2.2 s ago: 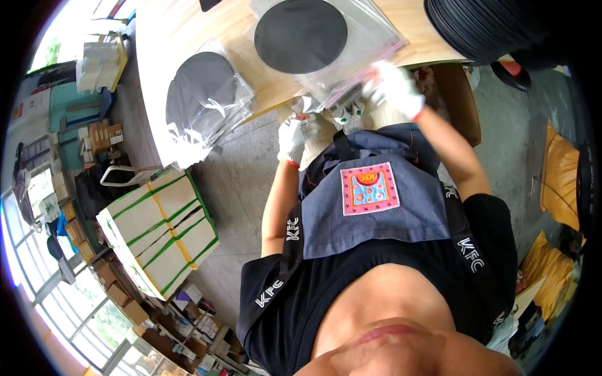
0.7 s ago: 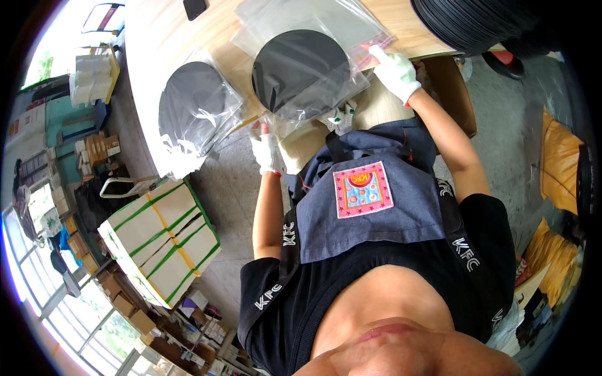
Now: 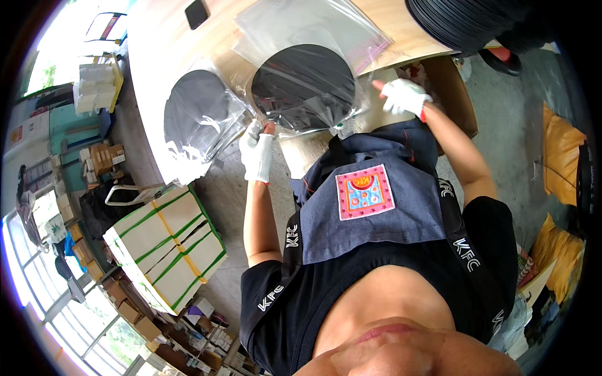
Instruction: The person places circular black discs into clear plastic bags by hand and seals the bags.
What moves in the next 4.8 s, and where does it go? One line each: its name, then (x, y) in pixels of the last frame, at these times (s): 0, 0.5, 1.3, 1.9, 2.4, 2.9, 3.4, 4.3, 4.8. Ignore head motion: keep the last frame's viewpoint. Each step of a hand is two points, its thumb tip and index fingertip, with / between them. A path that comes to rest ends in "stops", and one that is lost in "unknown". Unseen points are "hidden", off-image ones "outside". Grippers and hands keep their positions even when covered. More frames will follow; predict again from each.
black disc in clear plastic bag: (303, 87) (197, 102) (202, 96) (194, 108) stops
black disc: hidden hidden hidden hidden hidden hidden hidden (318, 35) (368, 56)
clear plastic bag: hidden (320, 28) (320, 28) (320, 28) (320, 28) (320, 28) (320, 28) (320, 28) (295, 29)
left hand: (272, 125)/(272, 127) (184, 161)/(170, 162) (210, 124)/(189, 117) (310, 94)/(312, 78) (295, 86)/(296, 74) (322, 73)/(316, 52) (372, 5)/(387, 4) (290, 46)/(282, 41) (289, 74)/(287, 64)
right hand: (375, 84)/(384, 99) (255, 90)/(253, 89) (282, 92)/(273, 67) (437, 89)/(433, 96) unknown

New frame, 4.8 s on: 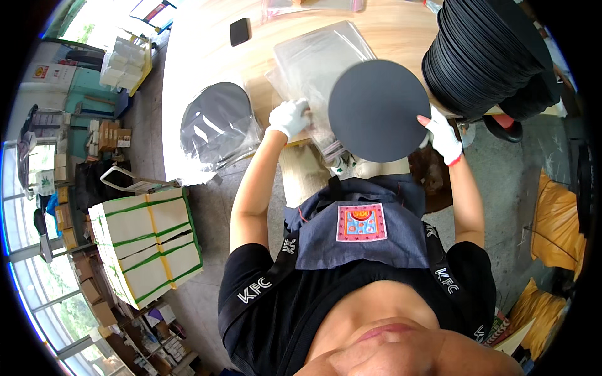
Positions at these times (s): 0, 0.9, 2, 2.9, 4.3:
black disc: (379, 111) (353, 106) (318, 87) (303, 85) (314, 113)
clear plastic bag: (323, 75) (334, 80) (324, 86) (305, 91) (313, 116)
left hand: (308, 114)/(307, 104) (307, 125)/(309, 121) (327, 161)/(332, 158) (294, 158)/(301, 160) (280, 153)/(284, 158)
right hand: (421, 115)/(415, 104) (380, 129)/(380, 118) (349, 139)/(339, 134) (310, 150)/(309, 150) (357, 113)/(362, 112)

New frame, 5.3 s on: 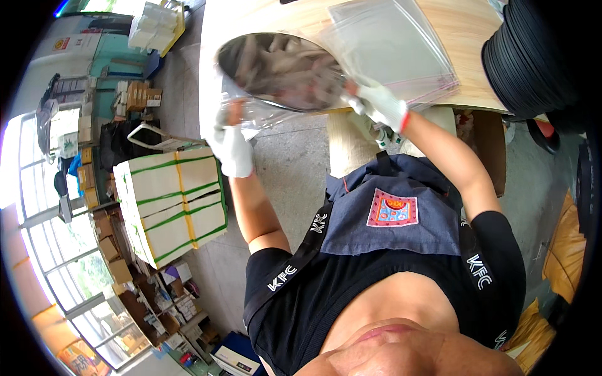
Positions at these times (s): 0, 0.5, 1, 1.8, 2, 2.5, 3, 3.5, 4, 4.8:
black disc: (282, 71) (263, 85) stops
clear plastic bag: (282, 75) (265, 88) stops
black disc: hidden hidden hidden hidden hidden (466, 35) (410, 62) (460, 84) (460, 114) (397, 74)
left hand: (236, 102)/(243, 99) (224, 134)/(225, 132) (262, 99)/(248, 81) (392, 163)/(403, 153) (433, 125)/(442, 110) (431, 22)/(426, 11) (383, 63)/(379, 56) (382, 101)/(380, 78) (367, 95)/(369, 83) (354, 95)/(363, 84)
right hand: (349, 88)/(344, 88) (299, 229)/(278, 212) (285, 320)/(266, 306) unknown

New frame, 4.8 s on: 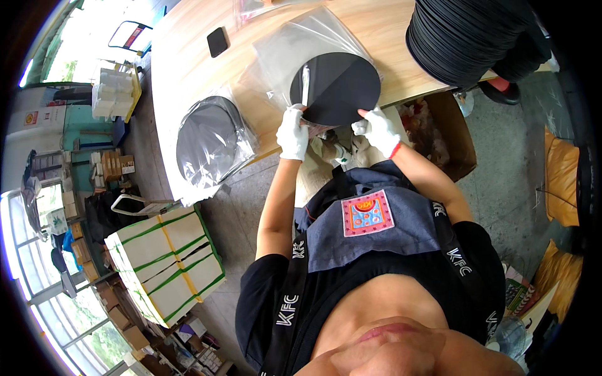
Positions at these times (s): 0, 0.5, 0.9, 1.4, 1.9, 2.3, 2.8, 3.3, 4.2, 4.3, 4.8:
black disc: (335, 89) (329, 82) (331, 109) (301, 90) (317, 85) (325, 84) (325, 87) (323, 84) (327, 89) stops
clear plastic bag: (315, 66) (303, 72) (313, 95) (301, 89) (315, 90) (321, 83) (322, 86) (320, 89) (324, 93) (321, 94) (320, 90)
left hand: (299, 124)/(304, 110) (324, 129)/(328, 124) (331, 162)/(336, 157) (330, 159)/(335, 158) (313, 159)/(317, 155) (312, 162)/(316, 163) (306, 156)/(311, 153) (312, 159)/(315, 155) (309, 165)/(312, 167) (302, 164)/(304, 166) (310, 155)/(312, 151)
right hand: (363, 112)/(360, 102) (353, 114)/(354, 104) (374, 127)/(374, 122) (335, 111)/(329, 112) (330, 153)/(332, 154) (318, 161)/(320, 159) (392, 110)/(394, 103) (347, 101)/(337, 91) (472, 123)/(475, 125) (468, 151)/(475, 151) (383, 118)/(370, 110)

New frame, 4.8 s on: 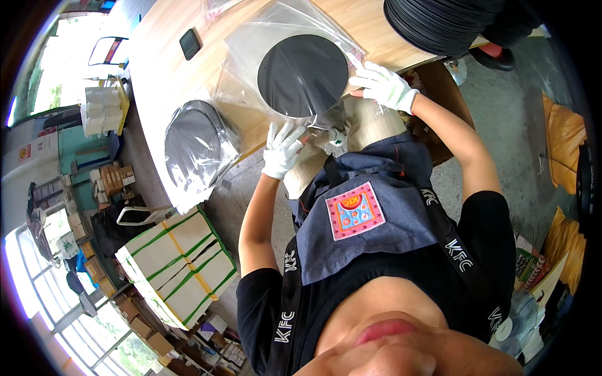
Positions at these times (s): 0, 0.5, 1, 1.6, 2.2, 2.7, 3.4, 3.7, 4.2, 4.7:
black disc: (303, 76) (311, 96) (297, 92) (196, 147) stops
clear plastic bag: (301, 76) (310, 97) (300, 91) (212, 142) (199, 148) stops
black disc: hidden hidden hidden hidden hidden hidden (340, 18) (312, 59) (377, 82) (322, 77)
clear plastic bag: hidden hidden hidden (289, 55) (289, 55) (289, 55) (289, 55) (289, 55) (258, 70) (253, 76)
left hand: (301, 144)/(302, 140) (284, 143)/(289, 148) (278, 133)/(277, 126) (197, 195)/(196, 191) (221, 128)/(196, 118) (361, 18)/outside (296, 51)/(291, 44) (290, 85)/(280, 75) (301, 107)/(294, 96) (283, 121)/(282, 114)
right hand: (372, 96)/(358, 90) (365, 91)/(372, 90) (357, 106)/(352, 103) (268, 97)/(260, 85) unknown

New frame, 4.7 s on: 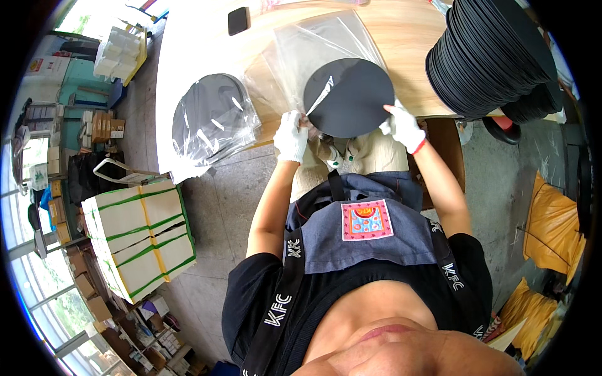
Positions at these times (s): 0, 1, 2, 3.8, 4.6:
black disc: (349, 98) (329, 97) (288, 83) (303, 108) (200, 117)
clear plastic bag: (329, 70) (322, 88) (286, 94) (301, 112) (200, 121)
left hand: (300, 126)/(302, 118) (333, 151)/(336, 153) (304, 152)/(311, 154) (266, 151)/(270, 150) (166, 166)/(168, 157)
right hand: (385, 106)/(381, 93) (367, 130)/(364, 115) (311, 156)/(309, 153) (357, 94)/(365, 93) (241, 108)/(246, 115)

